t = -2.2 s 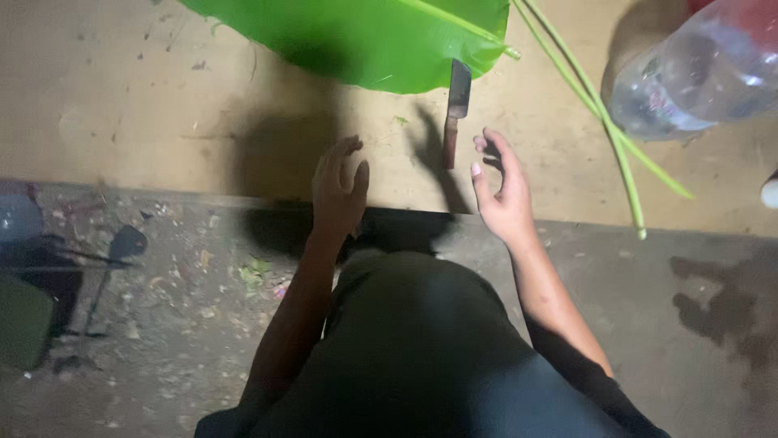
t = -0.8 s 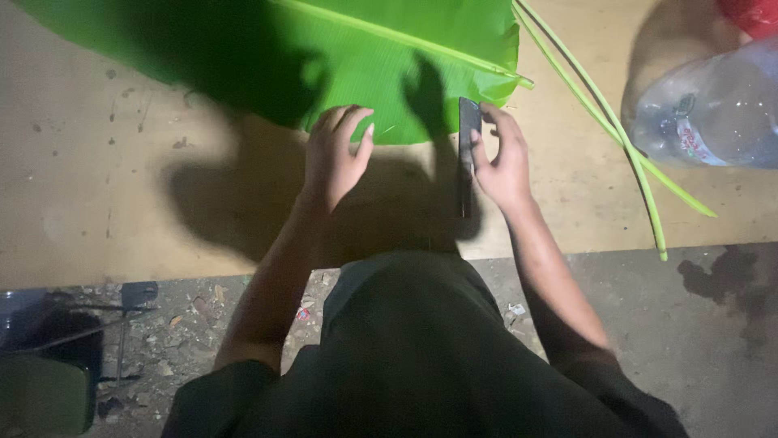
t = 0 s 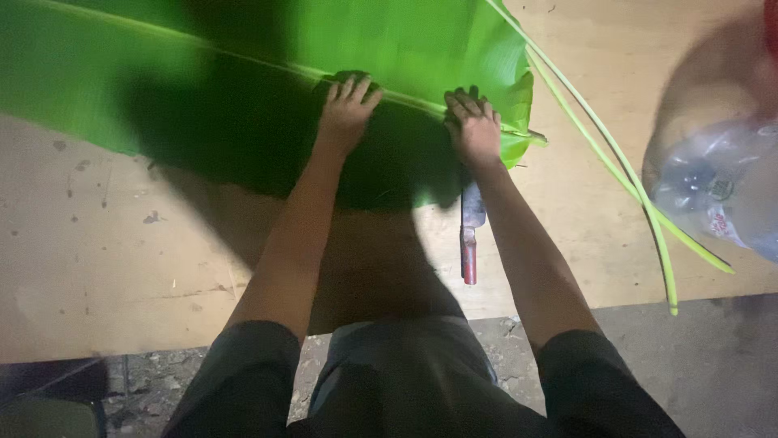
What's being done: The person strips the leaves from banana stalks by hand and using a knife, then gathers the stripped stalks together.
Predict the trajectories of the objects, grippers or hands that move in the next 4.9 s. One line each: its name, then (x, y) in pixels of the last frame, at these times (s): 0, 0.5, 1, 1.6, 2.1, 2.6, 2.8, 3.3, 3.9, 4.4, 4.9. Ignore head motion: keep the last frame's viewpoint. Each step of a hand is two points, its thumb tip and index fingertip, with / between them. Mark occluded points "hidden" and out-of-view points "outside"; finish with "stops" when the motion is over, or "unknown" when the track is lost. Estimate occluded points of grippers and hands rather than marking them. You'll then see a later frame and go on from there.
large green banana leaf: (267, 67) (274, 71) (247, 70) (219, 182) (236, 274) (254, 291) (264, 287) (247, 295) (230, 300) (219, 301) (215, 281)
left hand: (360, 109)/(376, 90) (359, 93)/(374, 82) (342, 99)/(352, 87) (344, 248)/(357, 235) (380, 376)/(380, 350) (379, 368)/(383, 347) (370, 341)/(374, 323) (428, 354)/(439, 337) (444, 356)/(458, 336) (453, 365)/(461, 334) (428, 341)/(453, 326)
right hand: (447, 121)/(446, 95) (451, 114)/(449, 104) (453, 135)/(448, 114) (494, 281)/(493, 269) (501, 370)/(504, 362) (500, 389)/(505, 383) (506, 393)/(517, 381) (512, 374)/(526, 365) (502, 381)/(483, 367) (483, 381)/(472, 363) (477, 369)/(472, 342)

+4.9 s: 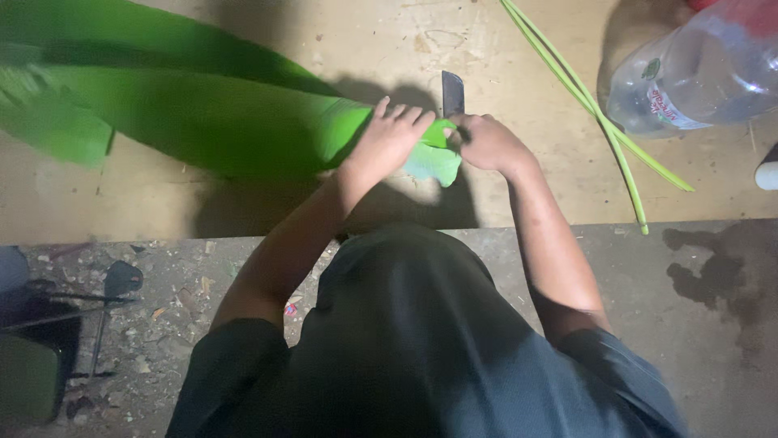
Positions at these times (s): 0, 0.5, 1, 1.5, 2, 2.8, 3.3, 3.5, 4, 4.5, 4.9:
large green banana leaf: (225, 103) (242, 56) (267, 77) (249, 108) (246, 112) (245, 82) (232, 104) (233, 112) (244, 125) stops
left hand: (405, 140)/(427, 116) (418, 128)/(423, 112) (380, 133)/(396, 117) (384, 139)/(403, 123) (359, 128)/(357, 116) (344, 102)/(349, 91) (335, 122)/(343, 113) (327, 128)/(341, 116) (332, 138)/(346, 125) (343, 142)/(353, 130) (345, 144)/(351, 133)
right hand: (446, 136)/(443, 125) (442, 153)/(450, 138) (446, 146)/(460, 134) (433, 144)/(439, 133) (446, 139)/(450, 126) (447, 124)/(453, 109) (423, 142)/(425, 129) (417, 139)/(417, 127) (411, 134)/(406, 120) (425, 139)/(409, 124) (423, 144)/(414, 129)

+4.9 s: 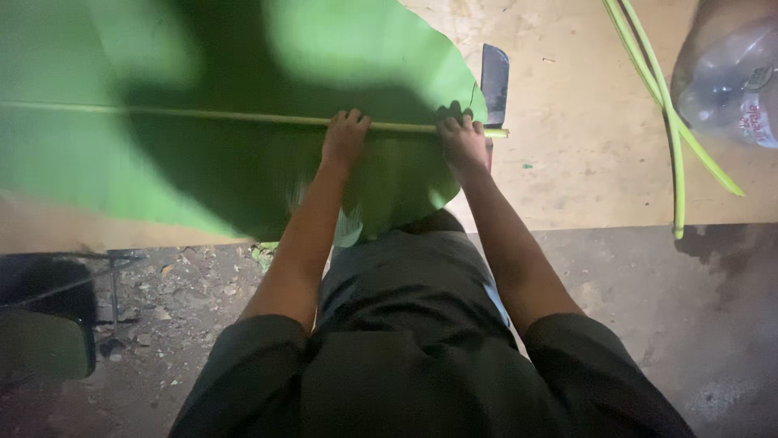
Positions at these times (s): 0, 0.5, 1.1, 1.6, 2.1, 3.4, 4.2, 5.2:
large green banana leaf: (237, 117) (252, 130) (272, 131) (272, 133) (262, 137) (263, 156) (257, 158) (262, 164)
knife with red handle: (495, 100) (495, 100) (493, 135) (499, 136) (522, 143) (435, 185) (423, 195) (462, 182)
left hand: (356, 134)/(363, 120) (351, 157)/(367, 120) (382, 162)/(385, 125) (381, 165)/(384, 131) (380, 176)/(382, 140) (398, 191)/(393, 155) (380, 194)/(392, 159) (380, 176)/(377, 142)
right hand: (450, 141)/(440, 122) (446, 147)/(440, 116) (476, 174)/(498, 162) (485, 170)/(503, 161) (521, 177)/(532, 173) (472, 195)/(480, 177) (460, 200)/(464, 188) (484, 169)/(465, 152)

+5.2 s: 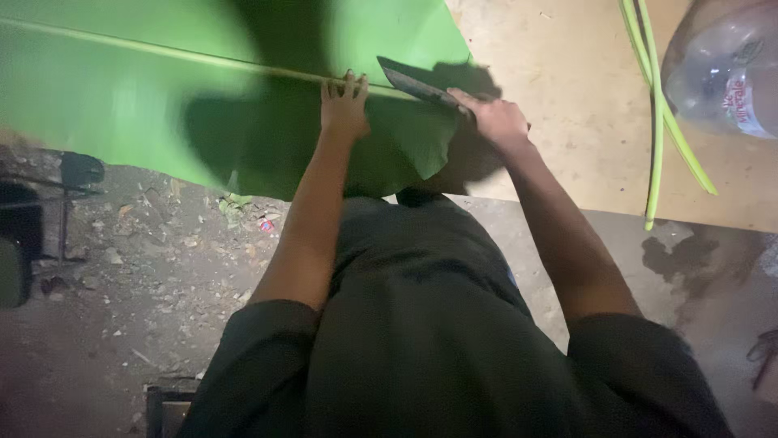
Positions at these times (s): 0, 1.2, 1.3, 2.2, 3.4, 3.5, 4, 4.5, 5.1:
large green banana leaf: (231, 71) (246, 85) (246, 87) (254, 84) (259, 79) (262, 80) (268, 84) (271, 78) (274, 82)
knife with red handle: (438, 94) (464, 101) (467, 103) (460, 93) (465, 95) (474, 99) (488, 99) (489, 95) (499, 102)
left hand: (359, 113)/(361, 74) (350, 129)/(349, 84) (344, 117)/(343, 78) (371, 113)/(373, 89) (357, 94)/(359, 90) (361, 93)/(358, 95) (379, 99)/(374, 101) (393, 97)/(386, 99) (394, 97)/(391, 100)
right hand: (467, 112)/(449, 89) (481, 129)/(461, 94) (490, 127)/(465, 94) (480, 104)/(445, 83) (493, 104)/(454, 84) (497, 111)/(463, 86) (509, 111)/(476, 87) (507, 109)/(475, 86) (515, 113)/(484, 90)

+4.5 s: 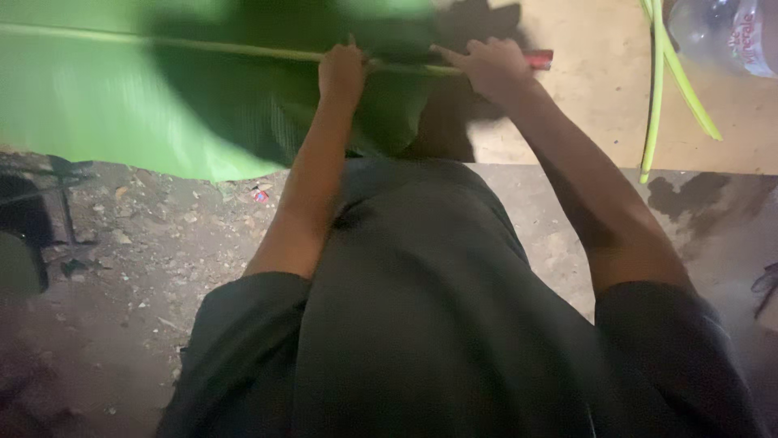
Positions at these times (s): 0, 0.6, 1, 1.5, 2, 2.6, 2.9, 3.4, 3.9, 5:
large green banana leaf: (219, 58) (222, 63) (223, 60) (218, 65) (206, 62) (202, 53) (200, 53) (173, 44) (147, 39) (139, 38)
knife with red handle: (456, 57) (467, 65) (511, 66) (515, 65) (444, 66) (437, 60) (486, 68) (509, 77) (494, 66) (508, 72)
left hand: (356, 65)/(349, 67) (357, 65)/(355, 67) (354, 65)/(355, 67) (342, 67)/(350, 58) (340, 60)/(342, 50) (343, 57)/(341, 40) (342, 60)/(341, 36) (347, 64)/(341, 40) (339, 63)/(345, 36) (333, 64)/(330, 62)
right hand: (477, 71)/(439, 48) (486, 76)/(450, 52) (518, 79)/(486, 52) (520, 73)/(489, 50) (461, 69)/(427, 52) (448, 68)/(417, 45) (493, 85)/(462, 54) (508, 94)/(483, 61) (489, 83)/(473, 44) (512, 87)/(486, 59)

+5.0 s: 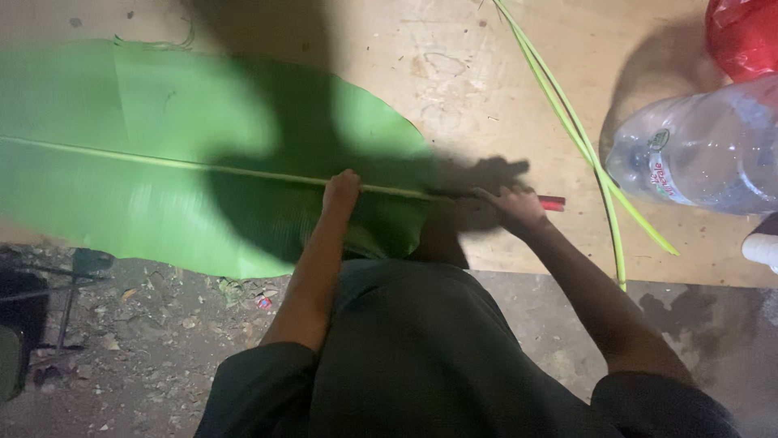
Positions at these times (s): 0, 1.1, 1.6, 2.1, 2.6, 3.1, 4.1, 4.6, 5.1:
large green banana leaf: (213, 165) (206, 165) (209, 168) (214, 167) (224, 168) (251, 166) (259, 169) (261, 170) (265, 172)
knife with red handle: (492, 197) (427, 188) (421, 189) (483, 202) (450, 197) (454, 191) (419, 188) (464, 192) (516, 202)
left hand: (354, 188)/(352, 186) (333, 180)/(334, 173) (323, 176)/(321, 182) (320, 179)/(319, 180) (337, 188)/(340, 184) (372, 187)/(374, 186) (346, 180)/(348, 180) stops
right hand: (496, 207)/(474, 187) (439, 199)/(414, 178) (432, 200)/(406, 176) (490, 211)/(469, 193) (475, 212)/(439, 188) (467, 205)/(442, 183) (432, 195)/(402, 176) (479, 203)/(448, 183) (521, 207)/(505, 197)

